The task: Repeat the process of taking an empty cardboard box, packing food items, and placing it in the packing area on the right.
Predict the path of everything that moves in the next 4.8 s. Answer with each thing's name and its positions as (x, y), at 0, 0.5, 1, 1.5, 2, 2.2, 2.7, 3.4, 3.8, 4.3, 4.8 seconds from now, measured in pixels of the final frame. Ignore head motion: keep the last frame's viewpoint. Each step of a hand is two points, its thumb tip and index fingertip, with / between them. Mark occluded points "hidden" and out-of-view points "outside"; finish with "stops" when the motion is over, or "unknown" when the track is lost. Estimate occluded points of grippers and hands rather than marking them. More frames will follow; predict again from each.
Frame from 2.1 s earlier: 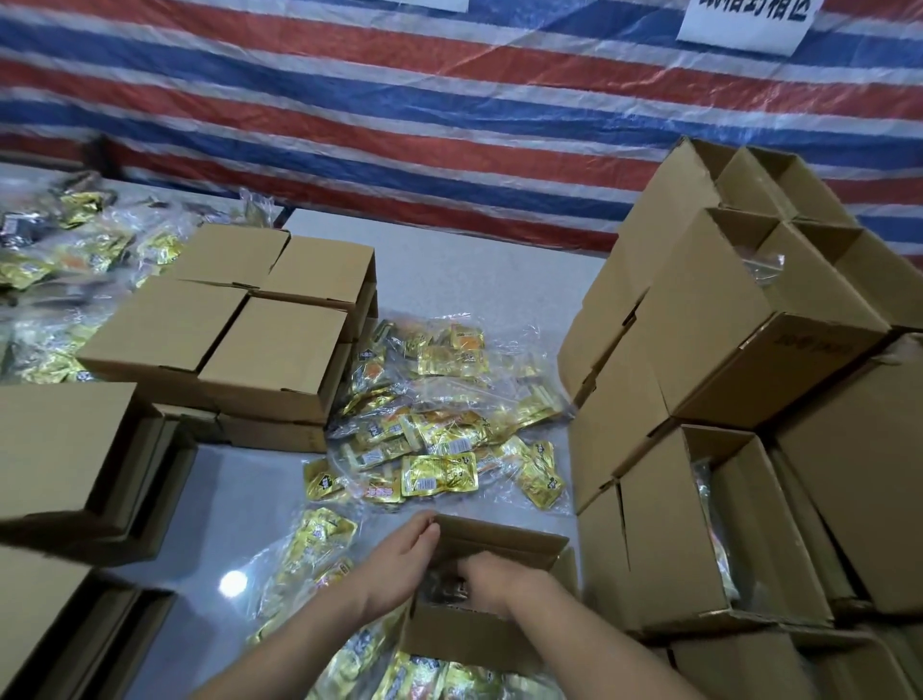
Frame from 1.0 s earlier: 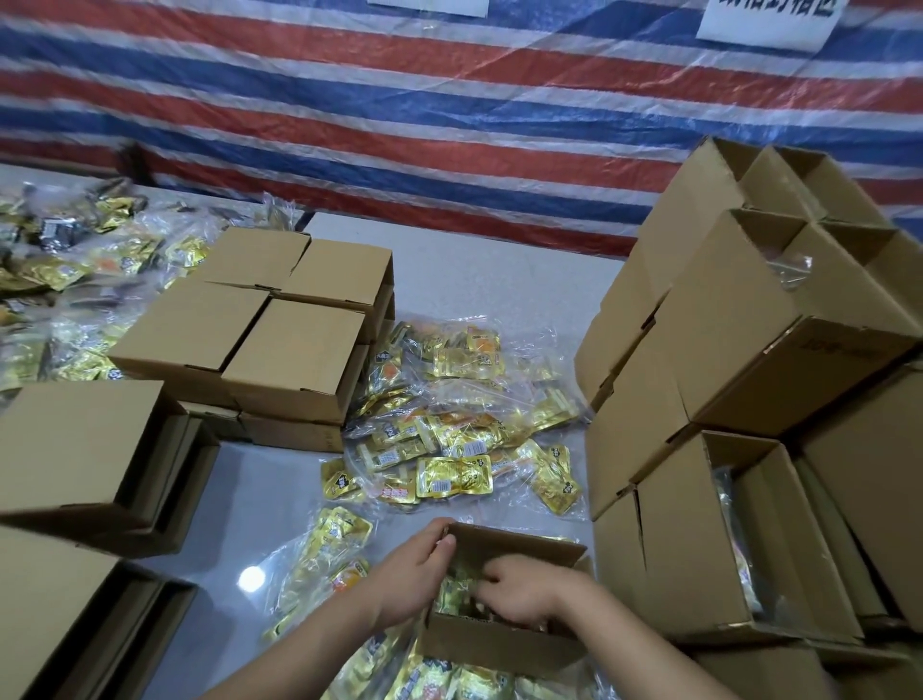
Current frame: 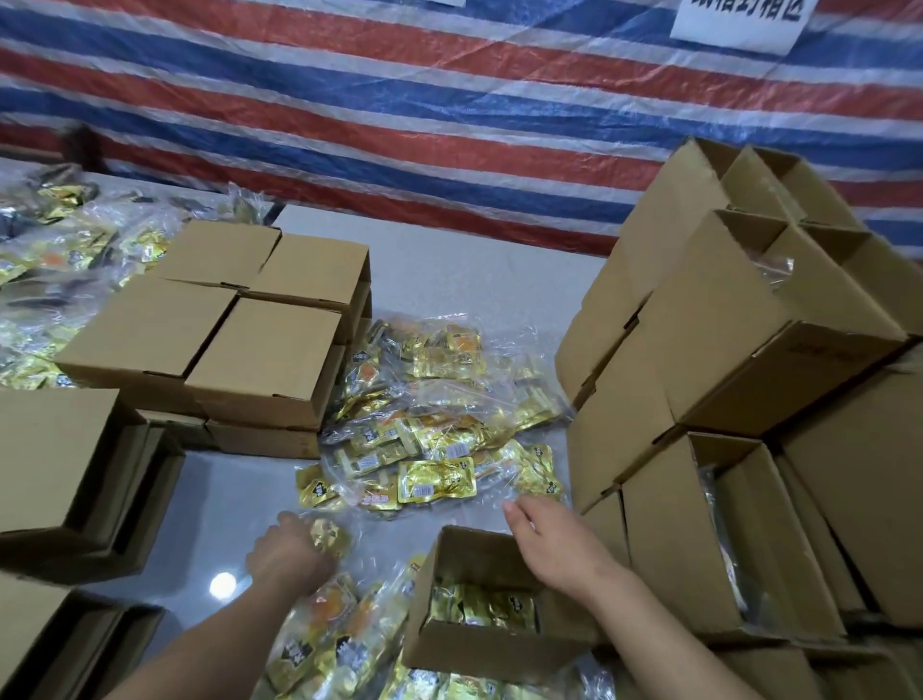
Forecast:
open cardboard box: (498, 609) (495, 608) (507, 621) (507, 621) (507, 621) (505, 621) (494, 619) (512, 622) (513, 620) (505, 613) (813, 521)
clear bag of gold snack packets: (317, 546) (307, 542) (446, 414) (608, 432) (612, 438) (541, 525) (461, 586) (489, 615) (875, 487) stops
left hand: (330, 556)/(292, 532) (325, 546)/(299, 539) (437, 377)/(429, 368) (558, 359)/(582, 397) (561, 398)/(561, 384) (470, 527)/(467, 516) (444, 529)/(456, 530) (459, 540)/(470, 548) (459, 540)/(470, 546) (447, 506)/(464, 518) (789, 449)/(759, 371)
right hand: (503, 501)/(516, 532) (506, 479)/(514, 520) (430, 399)/(459, 355) (550, 404)/(582, 351) (575, 421)/(589, 368) (512, 525)/(512, 450) (470, 603)/(463, 585) (463, 622)/(474, 655) (519, 537)/(508, 519) (538, 543)/(527, 547) (828, 453)/(806, 445)

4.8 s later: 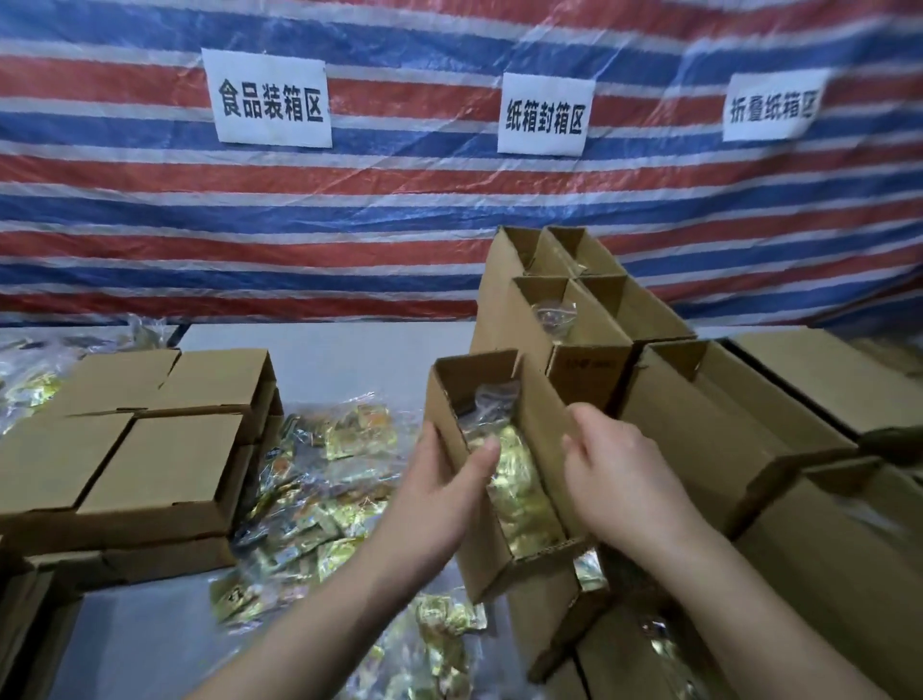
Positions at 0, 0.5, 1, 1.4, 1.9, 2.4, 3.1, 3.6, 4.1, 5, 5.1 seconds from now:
open cardboard box: (512, 469) (648, 477) (644, 469) (645, 470) (641, 466) (638, 467) (574, 460) stops
left hand: (499, 428)/(473, 383) (598, 415)/(564, 402) (604, 412)/(560, 401) (602, 418)/(559, 407) (594, 411)/(555, 406) (601, 406)/(552, 408) (421, 410)/(434, 430) (44, 644)/outside outside (292, 657)/(287, 663) (300, 653)/(293, 666)
right hand: (563, 430)/(557, 429) (687, 426)/(686, 413) (676, 421)/(679, 402) (677, 409)/(683, 395) (677, 409)/(675, 397) (665, 405)/(677, 407) (425, 382)/(433, 366) (177, 542)/(180, 522) (88, 672)/(100, 636) (400, 613)/(398, 625) (393, 628)/(401, 636)

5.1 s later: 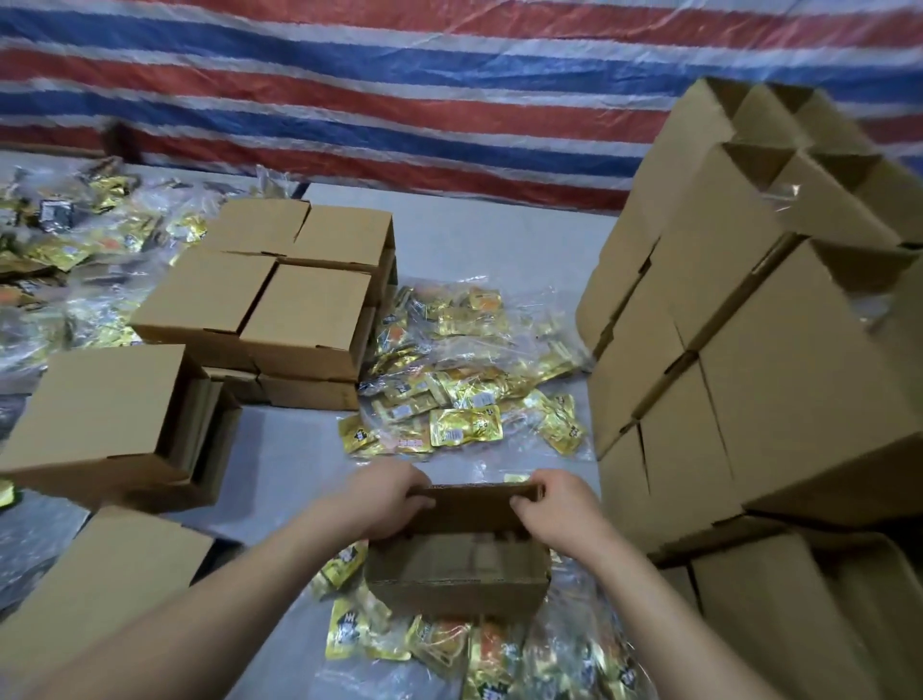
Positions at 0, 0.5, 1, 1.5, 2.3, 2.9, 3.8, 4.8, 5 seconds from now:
open cardboard box: (459, 551) (494, 493) (470, 500) (466, 478) (454, 473) (460, 485) (422, 439) (421, 457) (426, 453)
clear bag of gold snack packets: (343, 566) (370, 523) (359, 506) (371, 354) (536, 348) (427, 441) (405, 451) stops
clear bag of gold snack packets: (375, 621) (375, 621) (375, 621) (375, 621) (375, 621) (375, 621) (375, 621) (398, 544) (400, 547)
left hand: (431, 495)/(423, 504) (371, 533)/(348, 485) (376, 533)/(343, 505) (400, 387)/(370, 350) (430, 367)/(412, 355) (394, 442)/(399, 458) (356, 430)/(360, 443) (416, 562)/(383, 527) (423, 585)/(385, 542)
right hand: (515, 496)/(523, 505) (551, 464)/(548, 457) (527, 472)/(523, 476) (497, 389)/(512, 371) (531, 307)/(505, 321) (438, 467)/(439, 455) (422, 422)/(431, 434) (435, 440)/(445, 454) (441, 448)/(450, 459)

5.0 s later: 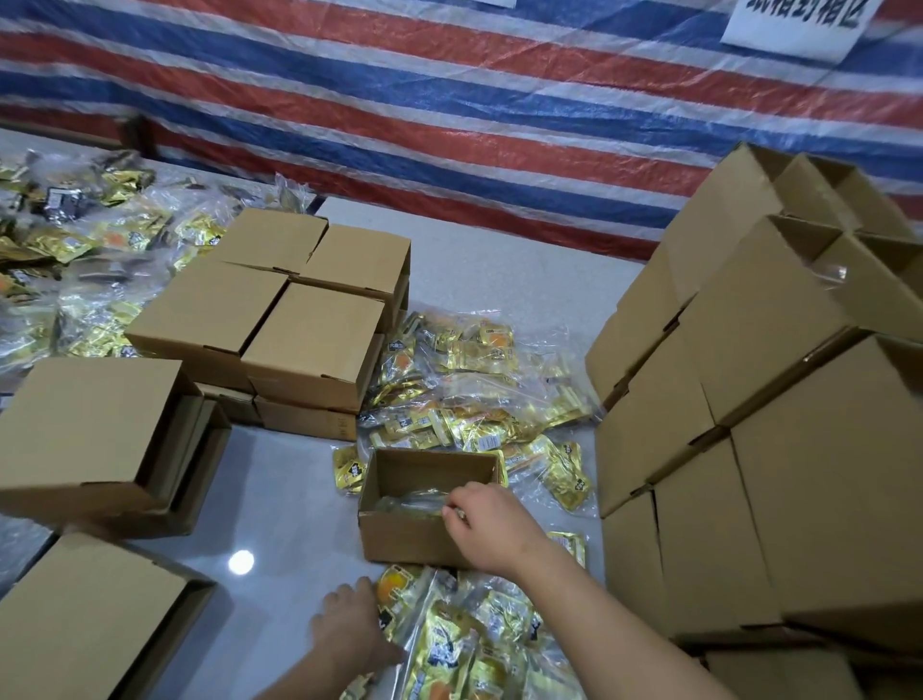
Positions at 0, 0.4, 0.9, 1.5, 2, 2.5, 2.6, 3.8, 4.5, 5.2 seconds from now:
open cardboard box: (430, 508) (429, 509) (428, 524) (428, 524) (430, 520) (432, 517) (433, 518) (434, 511) (500, 406) outside
clear bag of gold snack packets: (389, 606) (324, 611) (281, 499) (480, 421) (388, 444) (387, 485) (384, 474) hidden hidden hidden
left hand: (410, 650)/(371, 594) (351, 617)/(310, 595) (295, 479)/(270, 473) (486, 431)/(450, 377) (379, 471)/(381, 452) (376, 477)/(382, 461) (378, 476)/(387, 460) (388, 492)/(372, 479) (470, 345)/(432, 298) outside
right hand: (446, 504)/(454, 514) (444, 504)/(451, 523) (406, 461)/(410, 460) (468, 392)/(434, 410) (416, 470)/(394, 449) (400, 531)/(402, 498) (400, 507)/(402, 479) (436, 452)/(428, 436) (582, 396)/(554, 357) outside

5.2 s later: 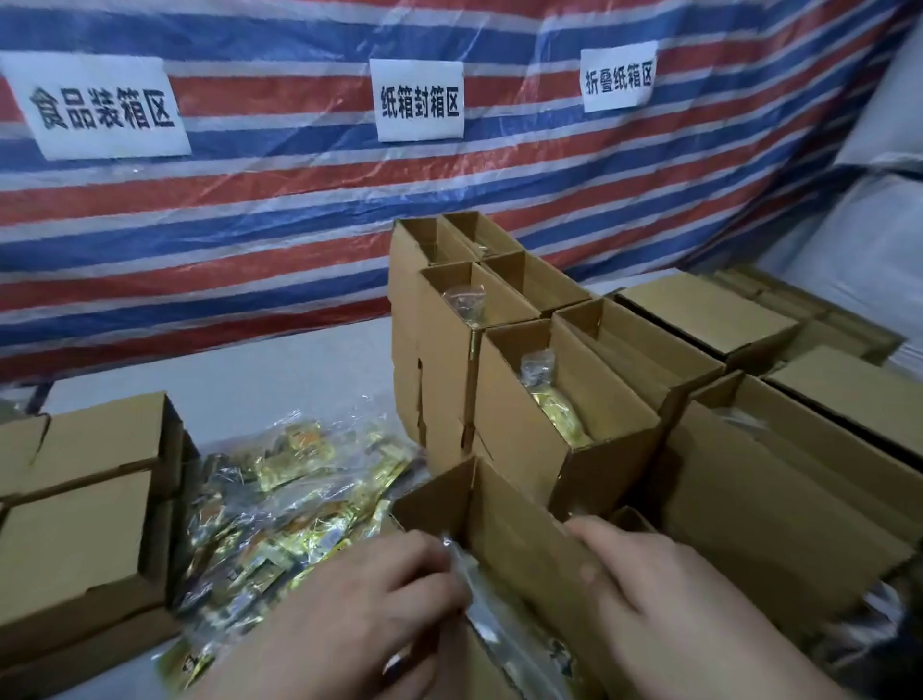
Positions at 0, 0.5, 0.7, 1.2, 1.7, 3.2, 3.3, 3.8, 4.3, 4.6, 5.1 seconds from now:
open cardboard box: (512, 599) (737, 611) (717, 588) (737, 561) (730, 564) hidden hidden hidden hidden hidden hidden
left hand: (443, 647)/(467, 611) (698, 593)/(715, 565) (684, 558)/(701, 533) (710, 526)/(719, 508) (710, 529)/(716, 514) (238, 613)/(242, 603) (230, 628)/(228, 626) (224, 608)/(224, 594) outside outside outside
right hand: (566, 553)/(534, 517) (831, 571)/(778, 526) (801, 532)/(765, 494) (823, 510)/(793, 473) (818, 519)/(795, 486) (310, 615)/(311, 607) (310, 604)/(308, 592) (314, 551)/(321, 534) (222, 636)/(220, 635) (195, 684)/(192, 681) outside/(167, 649)

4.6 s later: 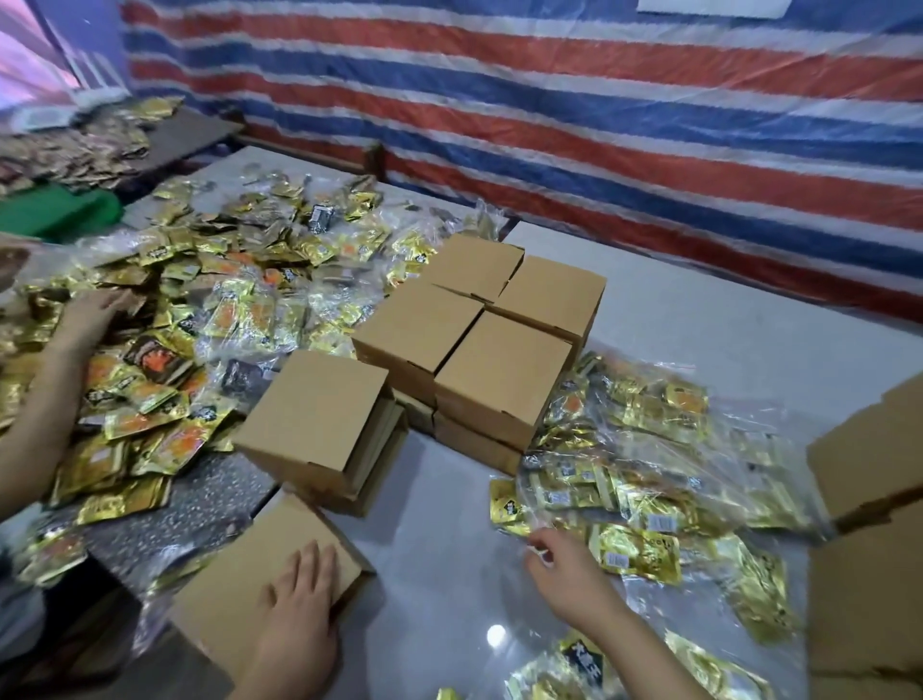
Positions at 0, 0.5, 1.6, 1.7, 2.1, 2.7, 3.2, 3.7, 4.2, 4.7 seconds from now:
open cardboard box: (267, 585) (478, 632) (651, 632) (656, 639) (669, 647) (701, 658) (690, 632) (686, 620) stops
clear bag of gold snack packets: (632, 553) (632, 553) (632, 553) (632, 553) (642, 555) (642, 560) (665, 530) (662, 482) (756, 490) (768, 549)
left hand: (331, 608)/(321, 535) (500, 596)/(511, 552) (636, 558)/(612, 570) (644, 524)/(626, 559) (607, 585)/(617, 524) (658, 599)/(672, 522) (639, 532)/(662, 528) (685, 455)/(676, 443) (755, 418)/(715, 424) (580, 435)/(564, 437)
right hand: (525, 547)/(520, 537) (525, 582)/(532, 511) (721, 615)/(701, 618) (726, 625)/(705, 625) (727, 641)/(720, 632) (772, 682)/(763, 665) (762, 654)/(746, 651) (745, 534)/(751, 536) (821, 451)/(751, 440) (778, 511)/(750, 509)

